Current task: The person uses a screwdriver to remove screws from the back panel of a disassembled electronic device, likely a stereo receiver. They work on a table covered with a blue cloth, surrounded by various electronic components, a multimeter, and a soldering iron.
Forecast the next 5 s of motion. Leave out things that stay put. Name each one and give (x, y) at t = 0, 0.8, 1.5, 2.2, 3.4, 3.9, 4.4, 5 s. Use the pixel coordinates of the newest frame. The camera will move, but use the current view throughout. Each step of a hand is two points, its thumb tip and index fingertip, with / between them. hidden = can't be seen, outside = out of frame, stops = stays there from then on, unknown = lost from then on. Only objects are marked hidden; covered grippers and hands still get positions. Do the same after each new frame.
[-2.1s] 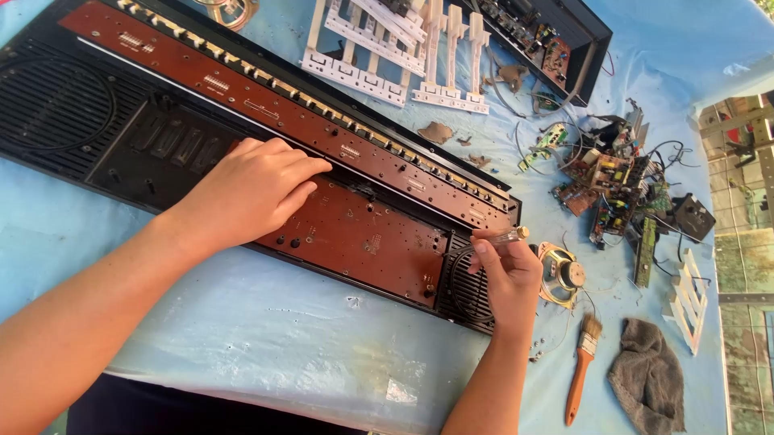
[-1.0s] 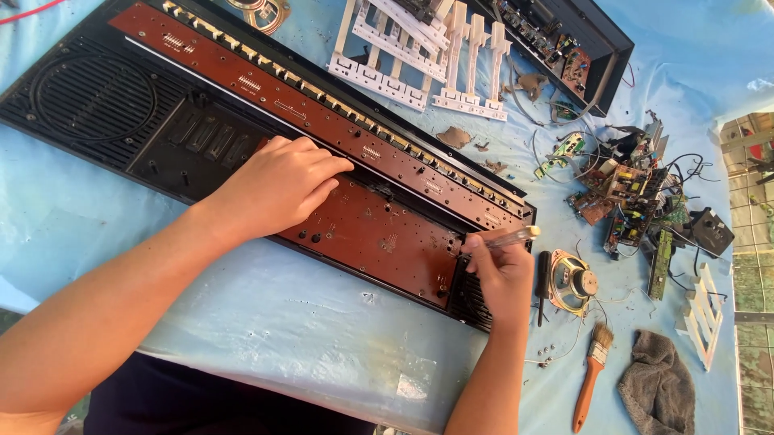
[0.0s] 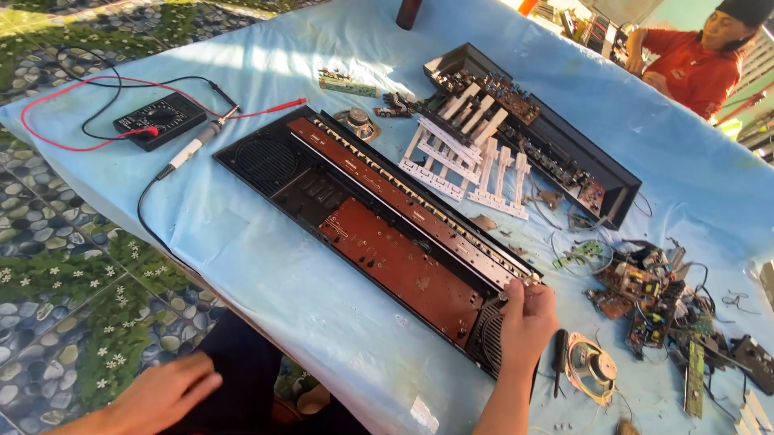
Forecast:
clear-handled screwdriver with brass cap: (520, 285) (523, 281) (518, 272) (517, 278) (518, 273) stops
left hand: (220, 379)/(208, 386) (251, 332)/(251, 335) (259, 366)/(259, 357) (442, 284)/(440, 269) (416, 281)/(403, 293) (418, 283)/(404, 295) (420, 278)/(406, 292) (417, 277)/(404, 293)
right hand: (519, 284)/(517, 293) (521, 280)/(520, 293) (516, 275)/(509, 274) (520, 278)/(513, 275) (519, 275)/(510, 272) (524, 278)/(510, 268) (525, 274)/(517, 264) (515, 273)/(525, 290)

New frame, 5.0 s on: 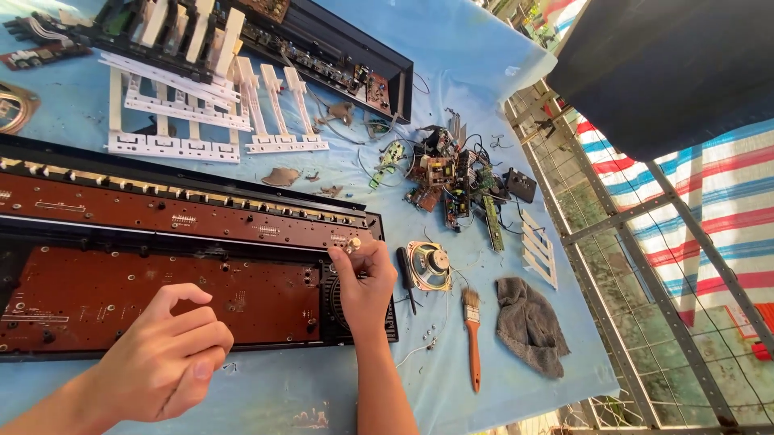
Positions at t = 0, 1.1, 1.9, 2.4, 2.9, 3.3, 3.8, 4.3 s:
left hand: (208, 354)/(207, 370) (211, 362)/(201, 374) (191, 377)/(190, 375) (192, 364)/(195, 376) (163, 418)/(197, 373) (170, 392)/(208, 366) (193, 357)/(207, 371) (195, 356)/(206, 372)
right hand: (335, 250)/(353, 264) (342, 249)/(337, 248) (348, 248)/(333, 244) stops

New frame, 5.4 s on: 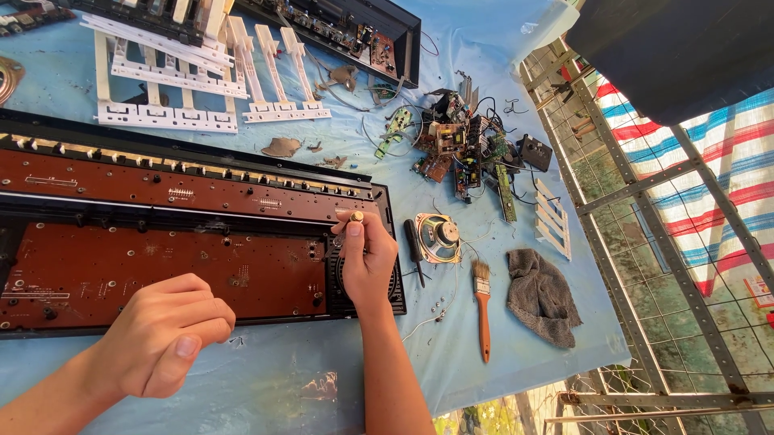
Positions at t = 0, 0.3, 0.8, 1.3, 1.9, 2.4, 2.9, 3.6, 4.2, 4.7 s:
left hand: (194, 336)/(208, 349) (194, 335)/(206, 350) (197, 335)/(201, 351) (201, 339)/(200, 353) (253, 351)/(197, 351) (224, 320)/(227, 326) (234, 322)/(232, 329) (248, 344)/(209, 345) (243, 335)/(212, 346) (242, 311)/(216, 320)
right hand: (357, 222)/(339, 219) (357, 223)/(339, 219) (356, 223)/(337, 220) (340, 225)/(331, 219) (335, 223)/(353, 234) (336, 223)/(330, 218) (339, 221)/(342, 227) (345, 221)/(340, 224) (330, 220)/(346, 234) (342, 219)/(358, 230)

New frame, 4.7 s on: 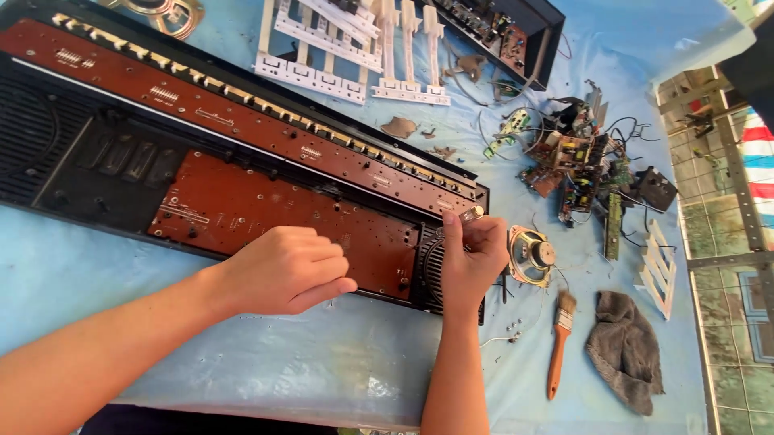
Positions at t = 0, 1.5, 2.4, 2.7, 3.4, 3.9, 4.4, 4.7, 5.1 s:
clear-handled screwdriver with brass cap: (460, 217) (456, 226) (451, 222) (450, 222) (449, 218) (450, 219) (446, 216) (449, 216) (443, 215)
right hand: (453, 215)/(465, 230) (461, 215)/(462, 217) (451, 212)/(450, 213) (447, 214)/(448, 213) (454, 216)/(458, 205) (455, 216)/(460, 207) (443, 214)/(452, 208) (449, 215)/(458, 209) (441, 213)/(448, 207)

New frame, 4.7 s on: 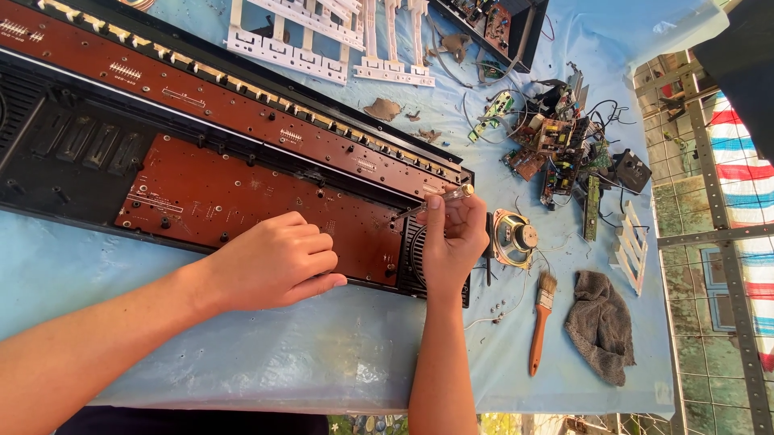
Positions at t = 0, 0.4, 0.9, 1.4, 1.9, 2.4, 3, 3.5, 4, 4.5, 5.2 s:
clear-handled screwdriver with brass cap: (435, 201) (429, 200) (433, 204) (430, 204) (427, 204) (422, 210) (422, 209) (425, 207) (446, 201) (446, 201) (419, 181)
right hand: (435, 199)/(445, 194) (427, 198)/(435, 191) (434, 201)/(442, 196) (429, 200)/(436, 195) (425, 198)/(431, 195) (413, 205)/(426, 209) (415, 205)/(428, 210) (418, 203)/(431, 208) (439, 196)/(451, 200) (439, 196)/(450, 199) (407, 179)/(425, 194)

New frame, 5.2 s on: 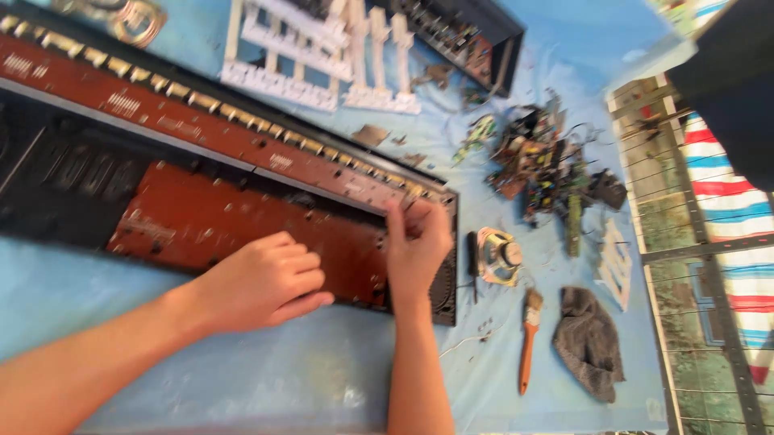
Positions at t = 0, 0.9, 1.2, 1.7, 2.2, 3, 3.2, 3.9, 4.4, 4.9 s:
clear-handled screwdriver with brass cap: (405, 203) (414, 213) (461, 225) (443, 219) (432, 208) (487, 235) (457, 237) (420, 269) (423, 273) (415, 265)
right hand: (393, 201)/(410, 215) (406, 213)/(404, 212) (457, 219)/(459, 214) (442, 215)/(450, 209) (431, 205)/(433, 195) (474, 227)/(470, 219) (445, 233)/(468, 223) (397, 276)/(408, 267) (394, 285)/(410, 272) (412, 271)/(393, 258)

